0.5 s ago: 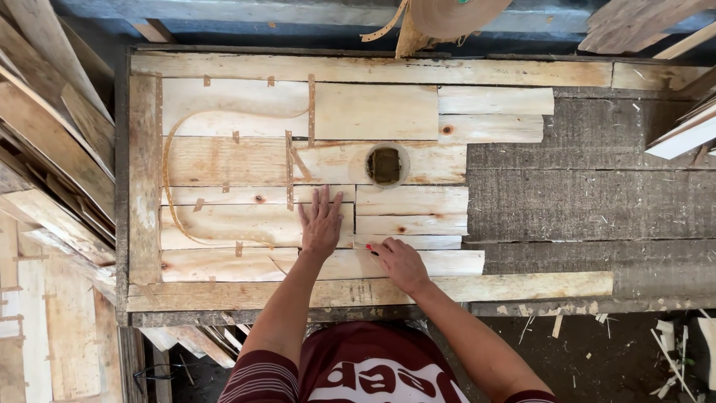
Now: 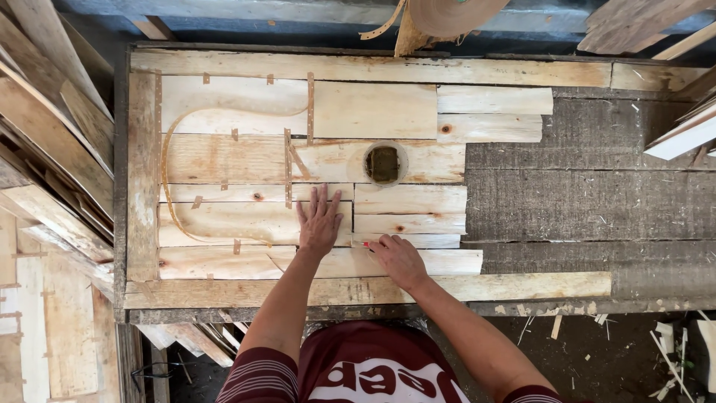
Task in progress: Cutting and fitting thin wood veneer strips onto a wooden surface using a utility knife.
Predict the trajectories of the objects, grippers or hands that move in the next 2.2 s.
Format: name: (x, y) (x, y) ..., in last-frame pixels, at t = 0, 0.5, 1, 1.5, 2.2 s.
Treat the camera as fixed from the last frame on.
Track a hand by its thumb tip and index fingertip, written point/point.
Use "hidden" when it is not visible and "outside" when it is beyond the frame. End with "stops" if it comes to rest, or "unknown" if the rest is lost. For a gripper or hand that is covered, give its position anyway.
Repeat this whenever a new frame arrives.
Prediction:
red utility knife: (370, 245) (369, 244) (376, 216) (376, 212) (373, 209)
right hand: (378, 256)/(372, 245) (379, 256)/(371, 240) (376, 226)/(380, 215) (375, 221)/(381, 210) (371, 221)/(376, 203)

